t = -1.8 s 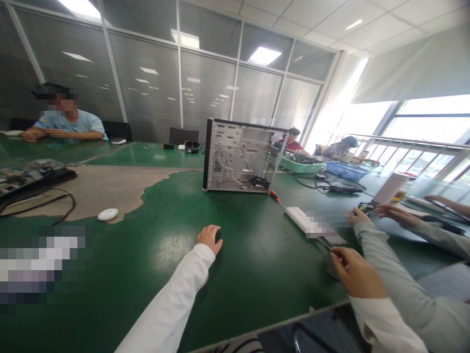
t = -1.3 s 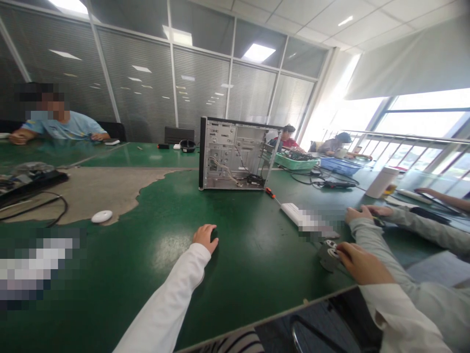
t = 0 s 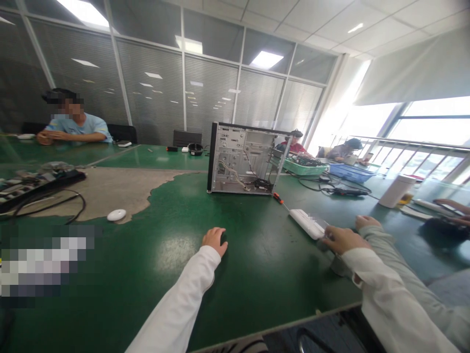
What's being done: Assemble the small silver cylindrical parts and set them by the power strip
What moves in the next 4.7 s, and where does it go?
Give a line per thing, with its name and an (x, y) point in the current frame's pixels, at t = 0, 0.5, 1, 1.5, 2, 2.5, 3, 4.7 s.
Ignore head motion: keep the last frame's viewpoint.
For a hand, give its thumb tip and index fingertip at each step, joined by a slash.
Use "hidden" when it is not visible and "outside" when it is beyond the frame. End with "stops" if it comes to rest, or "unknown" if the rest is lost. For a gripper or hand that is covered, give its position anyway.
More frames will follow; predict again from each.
silver metal cylinder: hidden (236, 231) (227, 226) (227, 225) (228, 221) (228, 220) (230, 221) (231, 227)
left hand: (225, 243)/(225, 231) (224, 242)/(224, 230) (227, 240)/(222, 234) (227, 238)/(224, 232) (225, 231)/(225, 228) (225, 225)/(227, 232) (226, 231)/(223, 223) (231, 234)/(229, 220)

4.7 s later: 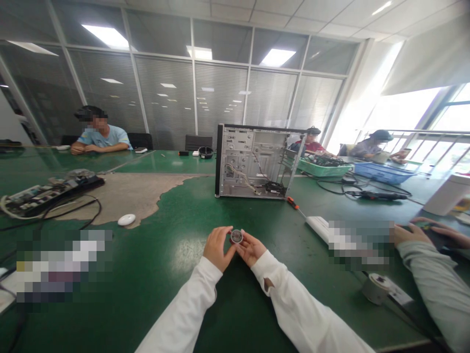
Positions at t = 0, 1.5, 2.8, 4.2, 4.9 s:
silver metal cylinder: (236, 236) (233, 243) (222, 236) (263, 283) (396, 304)
left hand: (235, 245)/(233, 229) (235, 251)/(233, 240) (222, 244)/(221, 232) (230, 251)/(231, 244) (230, 250)/(232, 245)
right hand: (243, 231)/(241, 232) (237, 239)/(234, 237) (251, 239)/(245, 236) (263, 292)/(259, 270) (383, 303)/(397, 290)

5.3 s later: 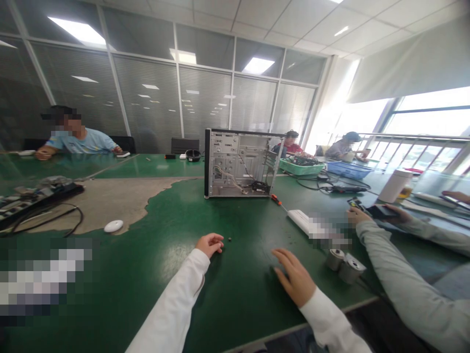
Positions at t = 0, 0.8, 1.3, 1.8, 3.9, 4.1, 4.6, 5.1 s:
silver metal cylinder: (335, 259) (335, 259) (335, 259) (335, 259) hidden (220, 231) (220, 231) (214, 226)
right hand: (281, 269)/(273, 252) (307, 251)/(305, 246) (353, 260)/(351, 256) (352, 261)/(356, 260) (234, 243)/(228, 221) stops

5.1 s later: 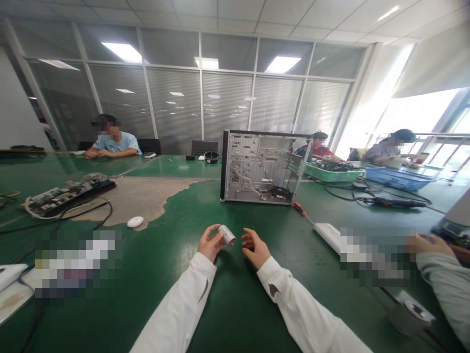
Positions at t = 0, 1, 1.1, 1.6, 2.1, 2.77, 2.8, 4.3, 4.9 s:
silver metal cylinder: (227, 235) (231, 243) (233, 242) (234, 241) (246, 236) (250, 234) (250, 234) (233, 246) (236, 247)
left hand: (223, 233)/(220, 227) (232, 247)/(231, 233) (234, 248)/(232, 232) (220, 242)/(217, 226) (214, 237)/(209, 226) stops
right hand: (246, 250)/(244, 231) (245, 248)/(241, 232) (243, 248)/(240, 231) (233, 249)/(234, 235) (252, 236)/(246, 228) (253, 234)/(245, 232) (253, 234)/(246, 232) (237, 252)/(233, 237) (236, 256)/(237, 230)

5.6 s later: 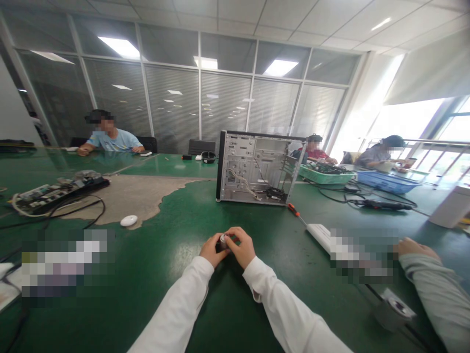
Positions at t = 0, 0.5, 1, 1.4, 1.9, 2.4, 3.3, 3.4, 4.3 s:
silver metal cylinder: (224, 242) (219, 239) (219, 240) (220, 240) (219, 241) (232, 258) (417, 338) (409, 329) (395, 319)
left hand: (228, 253)/(228, 238) (223, 246)/(221, 233) (222, 247)/(221, 234) (220, 248)/(221, 234) (213, 248)/(218, 233) (216, 251)/(222, 237) stops
right hand: (228, 238)/(225, 236) (235, 244)/(234, 242) (249, 246)/(241, 237) (249, 244)/(242, 237) (247, 241)/(240, 232) (229, 269)/(228, 245) (404, 331)/(418, 315) (394, 324)/(409, 308) (238, 259)/(228, 244)

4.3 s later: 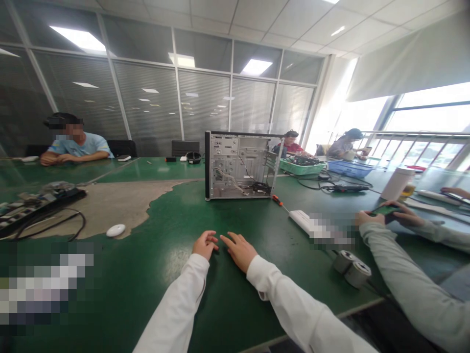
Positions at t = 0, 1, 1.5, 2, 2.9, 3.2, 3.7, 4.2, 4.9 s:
silver metal cylinder: (342, 262) (342, 262) (342, 262) (343, 264) (220, 239) (215, 237) (218, 238) (222, 238) (227, 235)
right hand: (232, 251)/(222, 239) (366, 266)/(362, 261) (363, 265)/(359, 261) (343, 254)/(341, 245) (219, 245)/(216, 226) (220, 248)/(221, 225) (230, 245)/(225, 226) (223, 246)/(219, 234) (227, 234)/(232, 227)

